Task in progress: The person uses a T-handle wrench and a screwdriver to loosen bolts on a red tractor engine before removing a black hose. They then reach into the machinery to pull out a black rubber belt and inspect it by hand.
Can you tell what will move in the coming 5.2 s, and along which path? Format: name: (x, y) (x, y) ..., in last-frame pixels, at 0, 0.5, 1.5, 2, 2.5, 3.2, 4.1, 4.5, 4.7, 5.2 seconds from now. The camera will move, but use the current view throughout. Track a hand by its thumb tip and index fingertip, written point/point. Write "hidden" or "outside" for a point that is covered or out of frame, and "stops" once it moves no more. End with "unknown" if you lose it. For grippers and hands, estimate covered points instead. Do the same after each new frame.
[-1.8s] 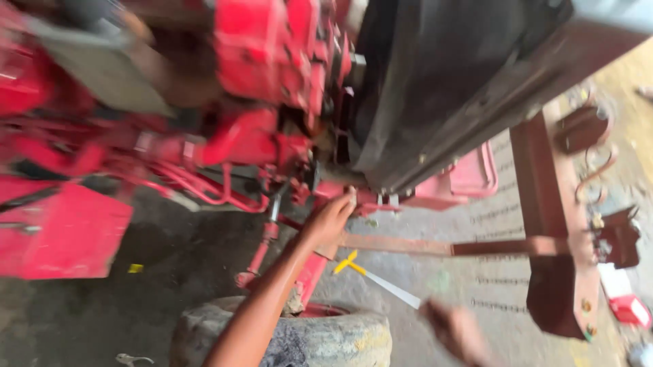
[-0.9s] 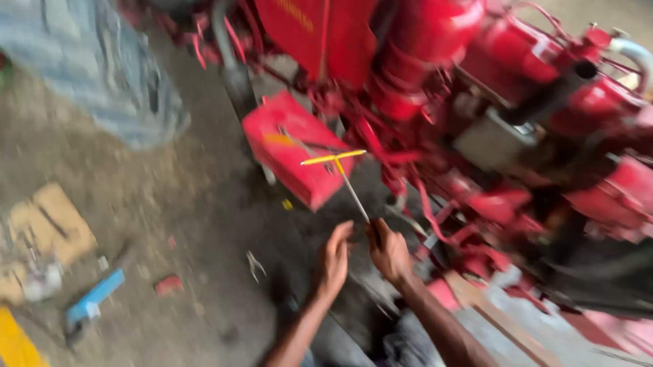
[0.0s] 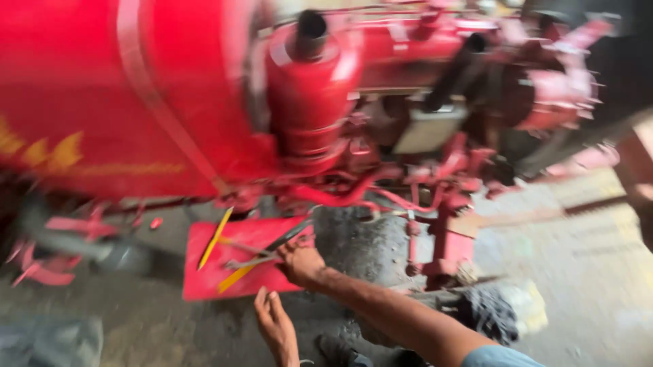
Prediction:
yellow-handled T-handle wrench: (248, 249) (256, 273) (256, 273) hidden hidden hidden hidden hidden hidden hidden
left hand: (273, 295)/(264, 289) (373, 259)/(384, 252) (638, 211)/(632, 212) outside outside (613, 24)/(616, 19) (456, 26)/(446, 17) (446, 24)/(441, 20) (404, 30)/(400, 28) (272, 32)/(271, 32)
right hand: (276, 266)/(279, 249) (420, 307)/(406, 278) outside outside outside (591, 12)/(578, 18) (480, 12)/(475, 13) (390, 10)/(386, 16) (368, 28)/(361, 34) (278, 31)/(276, 39)

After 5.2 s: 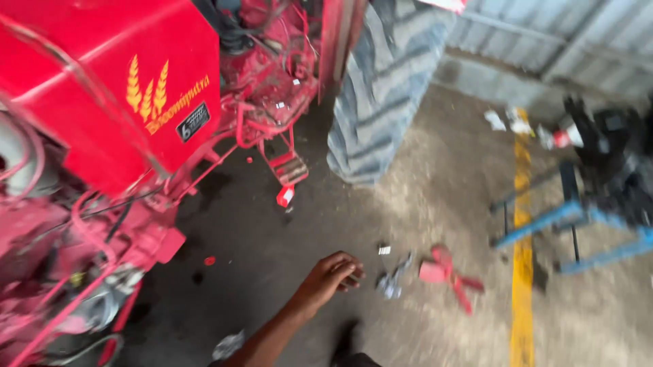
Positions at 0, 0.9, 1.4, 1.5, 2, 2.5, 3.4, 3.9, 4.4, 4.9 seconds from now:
black toothed rubber belt: hidden (213, 165) (249, 216) (230, 226) outside outside outside outside outside outside
left hand: (350, 265)/(357, 268) (229, 233)/(229, 225) (226, 224)/(221, 228) (221, 225)/(218, 227) outside outside outside outside outside outside
right hand: (419, 313)/(413, 309) (284, 183)/(281, 185) (287, 214)/(285, 220) (265, 210)/(266, 222) (226, 304)/(239, 306) outside outside outside outside outside

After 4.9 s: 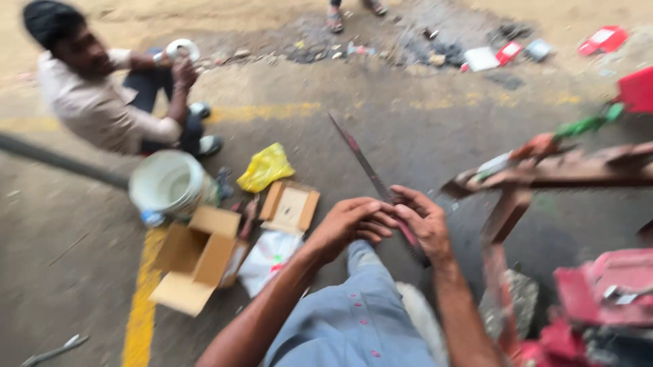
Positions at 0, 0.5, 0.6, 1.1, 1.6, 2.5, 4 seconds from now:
black toothed rubber belt: (380, 189) (386, 47) (393, 34) (443, 45) (540, 77) outside outside
left hand: (369, 202)/(384, 211) (353, 44)/(358, 43) (362, 31)/(370, 33) outside (526, 21)/(518, 33) outside/(651, 191) outside
right hand: (401, 209)/(395, 192) (405, 109)/(393, 102) (411, 99)/(401, 93) (447, 127)/(438, 120) (499, 163)/(487, 154) (638, 252)/(631, 236) outside

